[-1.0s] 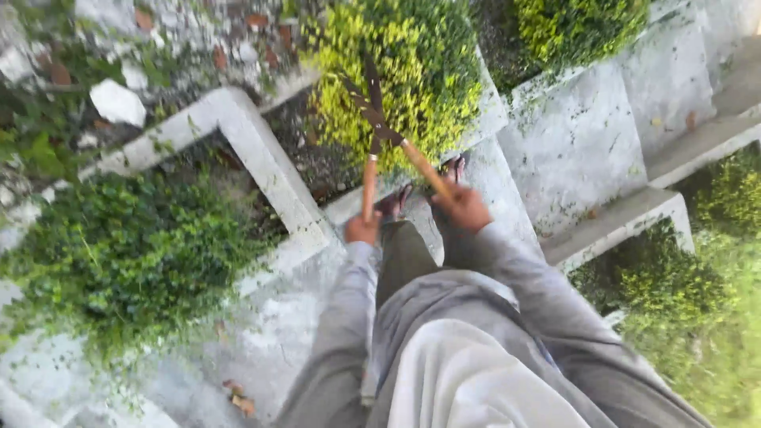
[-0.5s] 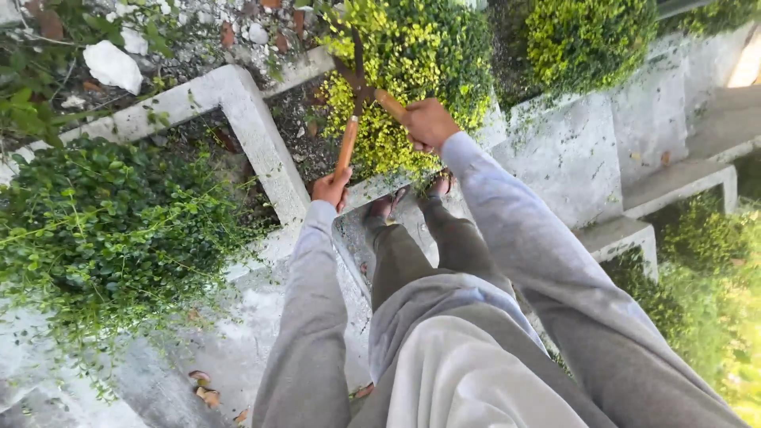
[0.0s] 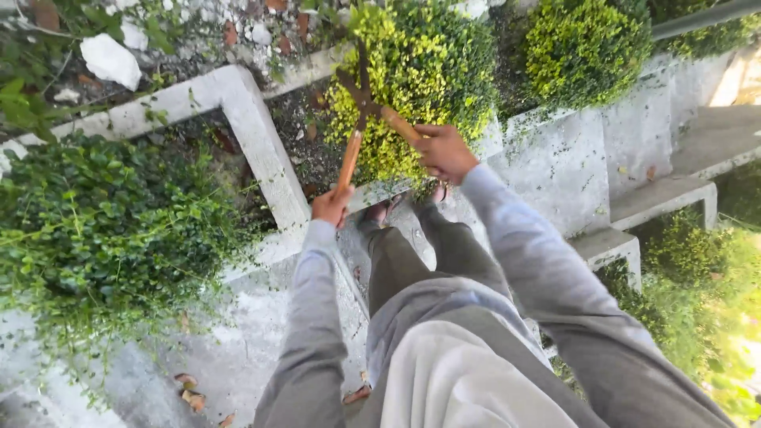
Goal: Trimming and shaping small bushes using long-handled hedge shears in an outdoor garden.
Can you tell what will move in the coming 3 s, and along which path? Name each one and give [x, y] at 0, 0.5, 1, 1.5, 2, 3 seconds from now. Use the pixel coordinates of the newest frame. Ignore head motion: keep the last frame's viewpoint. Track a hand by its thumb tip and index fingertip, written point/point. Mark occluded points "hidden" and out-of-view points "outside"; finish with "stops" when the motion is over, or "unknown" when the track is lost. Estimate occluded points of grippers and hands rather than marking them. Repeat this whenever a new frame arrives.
hedge shears with wooden handles: [365, 107] [366, 72] [382, 83] [406, 65] [424, 32] [465, 49]
left hand: [353, 185]/[349, 192] [328, 141]/[333, 144] [326, 153]/[323, 144] [378, 126]/[373, 120] [356, 77]/[359, 81] [436, 109]/[426, 94]
right hand: [414, 143]/[417, 129] [408, 93]/[401, 92] [440, 133]/[437, 118] [421, 111]/[425, 103] [490, 40]/[465, 43] [477, 117]/[472, 96]

